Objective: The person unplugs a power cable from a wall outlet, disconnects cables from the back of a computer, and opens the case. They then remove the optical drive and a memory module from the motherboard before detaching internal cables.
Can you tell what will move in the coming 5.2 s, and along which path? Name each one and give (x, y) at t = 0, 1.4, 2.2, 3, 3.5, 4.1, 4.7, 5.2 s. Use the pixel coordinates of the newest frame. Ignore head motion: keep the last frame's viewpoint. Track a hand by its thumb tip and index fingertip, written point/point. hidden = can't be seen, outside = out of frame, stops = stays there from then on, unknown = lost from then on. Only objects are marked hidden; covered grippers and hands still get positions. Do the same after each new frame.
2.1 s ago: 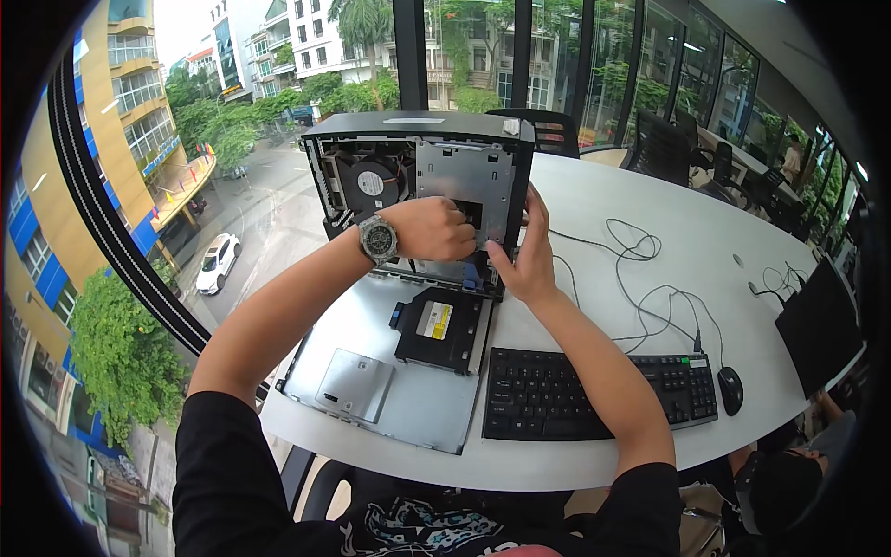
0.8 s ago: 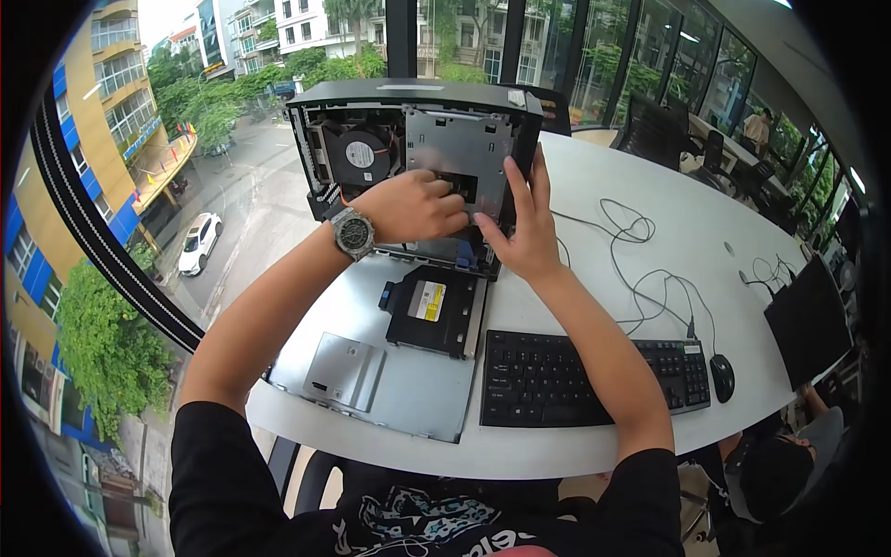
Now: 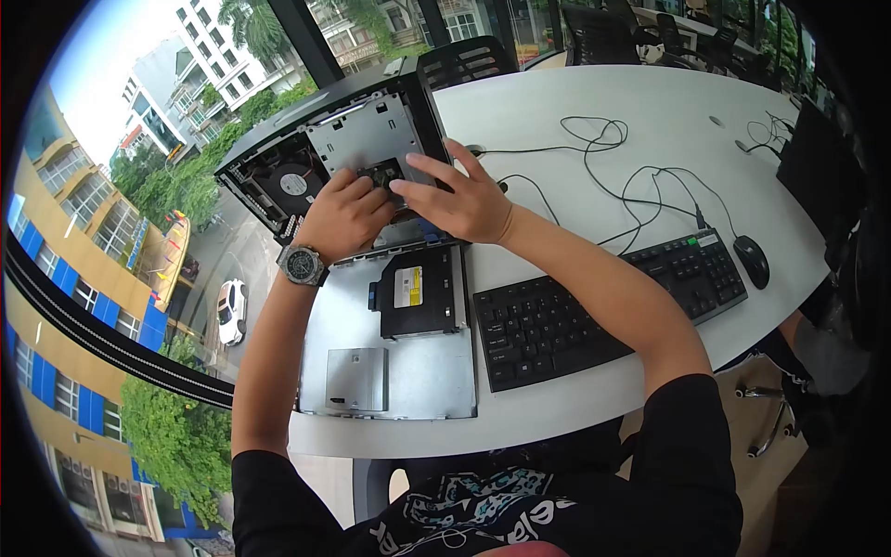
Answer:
silver metal drive cage: (370, 150) (421, 302) (421, 290) stops
left hand: (381, 217)/(382, 211) (412, 347)/(401, 339) (333, 122)/(308, 97) (327, 131)/(291, 121) (340, 129)/(280, 117) (344, 127)/(280, 116) (345, 129)/(281, 114) (348, 125)/(289, 114)
right hand: (418, 202)/(412, 195) (441, 340)/(443, 336) (365, 150)/(368, 113) (363, 100)/(339, 81) (365, 93)/(356, 81) (369, 87)/(358, 78) (410, 218)/(406, 208) (409, 215)/(406, 203)

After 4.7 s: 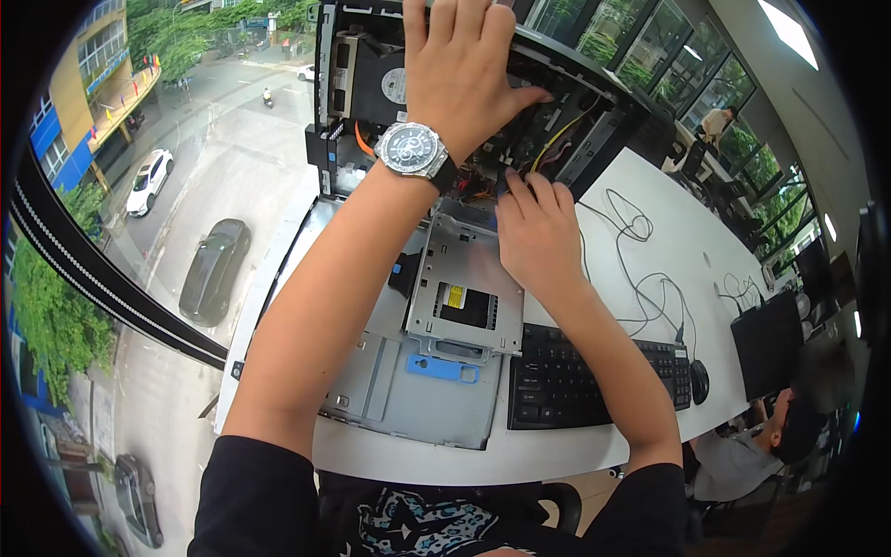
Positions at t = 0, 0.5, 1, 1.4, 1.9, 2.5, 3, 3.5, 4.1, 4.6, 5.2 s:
RAM memory module: (521, 132) (521, 132) (521, 132) (521, 132) (521, 132) (495, 188) (473, 235) (455, 254) (477, 267) (477, 267) (451, 256)
left hand: (535, 88)/(514, 14) (534, 86)/(518, 23) (529, 83)/(515, 26) (551, 96)/(520, 22) (541, 77)/(513, 24) (529, 69)/(505, 26) (520, 55)/(496, 20) (510, 47)/(497, 22) (513, 58)/(501, 29) (514, 51)/(509, 24) (520, 52)/(520, 29)
right hand: (506, 216)/(508, 203) (502, 210)/(505, 195) (502, 210)/(505, 195) (503, 211)/(506, 195) (524, 151)/(548, 173) (527, 108)/(539, 128) (483, 252)/(507, 259) (483, 272)/(507, 265) (534, 219)/(546, 178) (535, 225)/(555, 177) (486, 284)/(497, 267)

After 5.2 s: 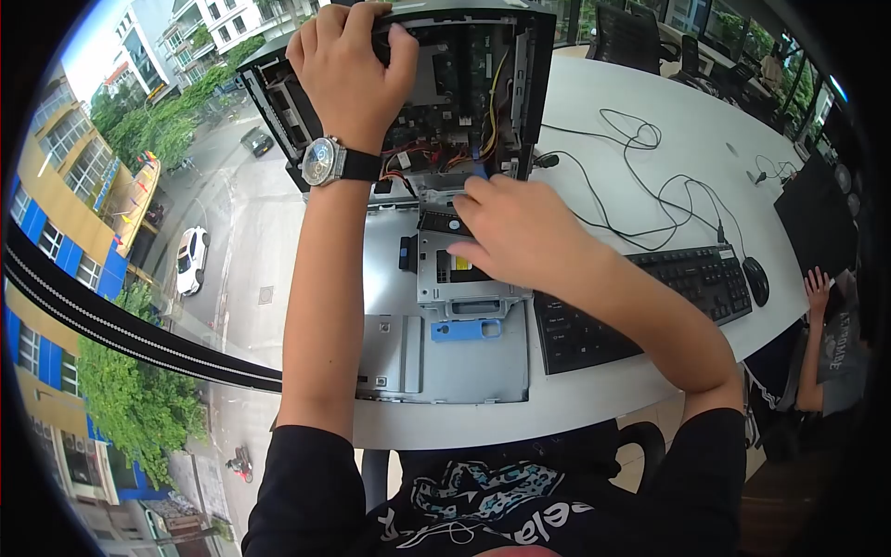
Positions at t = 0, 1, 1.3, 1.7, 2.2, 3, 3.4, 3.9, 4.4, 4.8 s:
RAM memory module: (448, 224) (481, 68) (473, 67) (478, 65) (477, 63) (478, 61) (478, 61) (484, 70) stops
left hand: (400, 28)/(392, 9) (390, 27)/(377, 9) (389, 29)/(374, 14) (389, 30)/(376, 12) (390, 30)/(377, 11) (391, 29)/(377, 12) (391, 29)/(376, 12) (376, 27)/(359, 27) stops
right hand: (474, 238)/(480, 219) (465, 88)/(477, 96) (461, 78)/(471, 87) (462, 79)/(475, 90) (460, 79)/(472, 90) (460, 77)/(472, 89) (460, 76)/(472, 86) (467, 84)/(479, 95) (461, 80)/(475, 89) (460, 79)/(473, 86)

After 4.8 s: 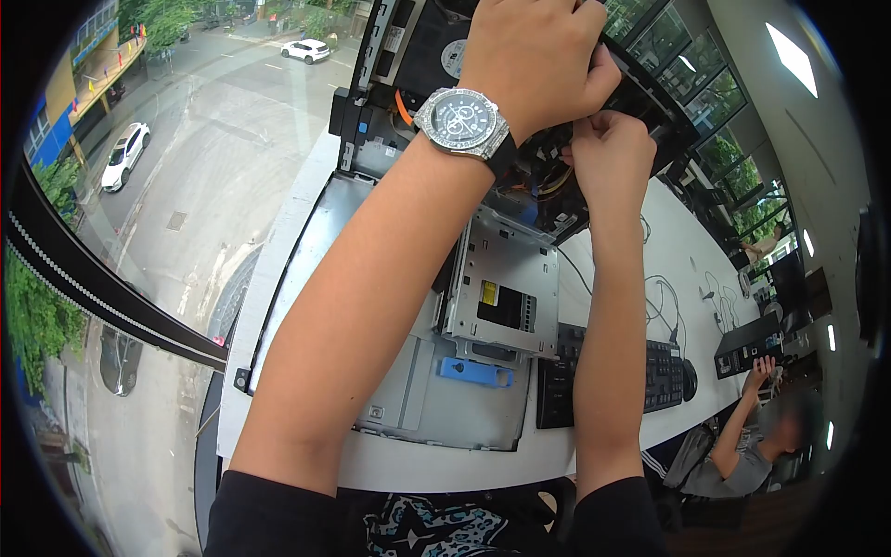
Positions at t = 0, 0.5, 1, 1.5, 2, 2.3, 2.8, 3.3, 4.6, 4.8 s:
RAM memory module: (583, 123) (582, 123) (584, 123) (582, 123) (579, 119) (579, 118) (578, 117) (578, 111) (584, 101) (586, 100)
left hand: (604, 41)/(583, 25) (601, 42)/(581, 26) (599, 40)/(580, 23) (600, 40)/(580, 23) (598, 36)/(584, 21) (597, 34)/(585, 22) (602, 40)/(594, 23) (603, 40)/(598, 23) (597, 38)/(603, 44) (605, 37)/(618, 48)

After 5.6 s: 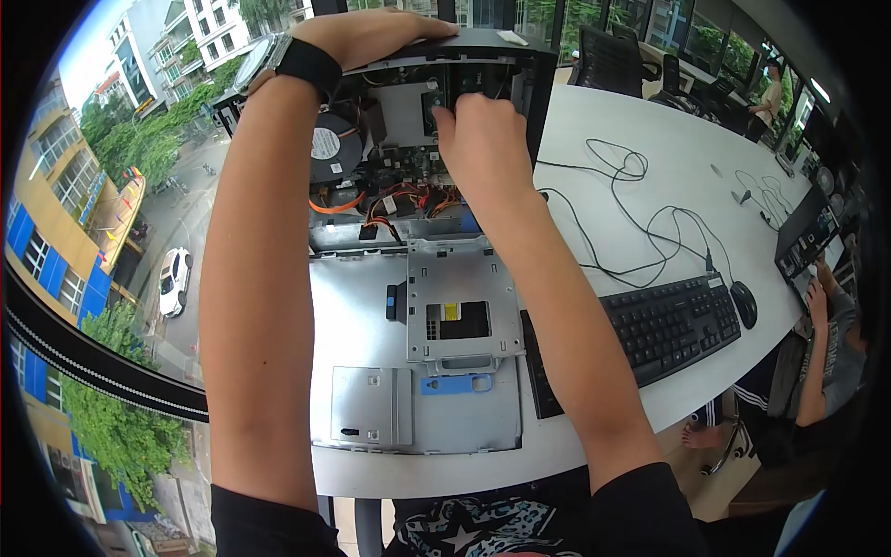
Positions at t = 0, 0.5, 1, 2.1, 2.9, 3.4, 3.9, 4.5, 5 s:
RAM memory module: (452, 95) (448, 87) (447, 83) (468, 116) (463, 125) (462, 123) (462, 123) (471, 128) (472, 128)
left hand: (418, 32)/(443, 24) (415, 38)/(442, 29) (420, 34)/(444, 29) (423, 31)/(407, 38) (454, 97)/(434, 108) (452, 91)/(423, 89) (450, 84)/(435, 87) (456, 172)/(475, 83) (455, 168)/(483, 85)
right hand: (450, 121)/(456, 126) (436, 122)/(445, 113) (433, 118)/(443, 111) (537, 108)/(510, 72) (530, 96)/(490, 121) (524, 98)/(486, 121) (523, 99)/(480, 119) stops

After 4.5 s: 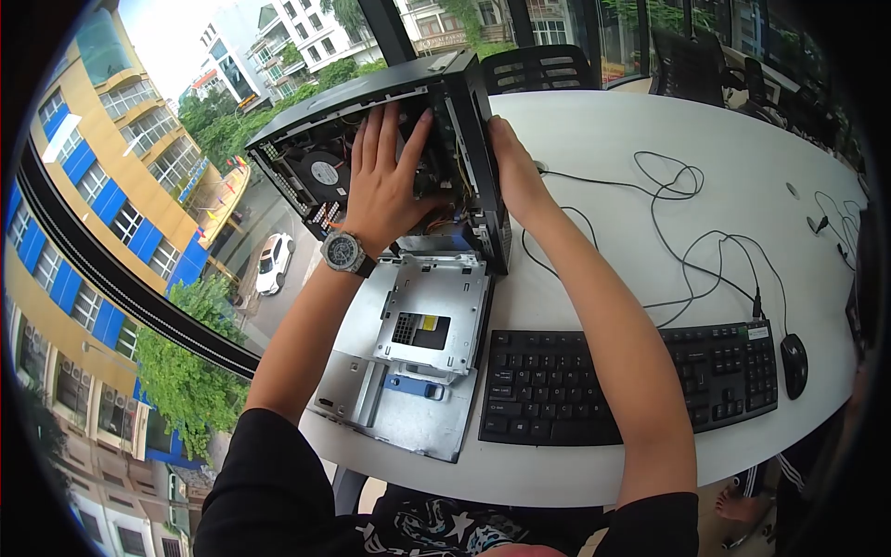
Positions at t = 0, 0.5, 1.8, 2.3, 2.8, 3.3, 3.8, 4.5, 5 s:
left hand: (443, 193)/(428, 111) (441, 189)/(438, 111) (422, 183)/(443, 122) (432, 178)/(445, 123) (432, 179)/(446, 126) (432, 179)/(446, 130) (431, 180)/(447, 133) (444, 183)/(457, 127) (447, 185)/(455, 133)

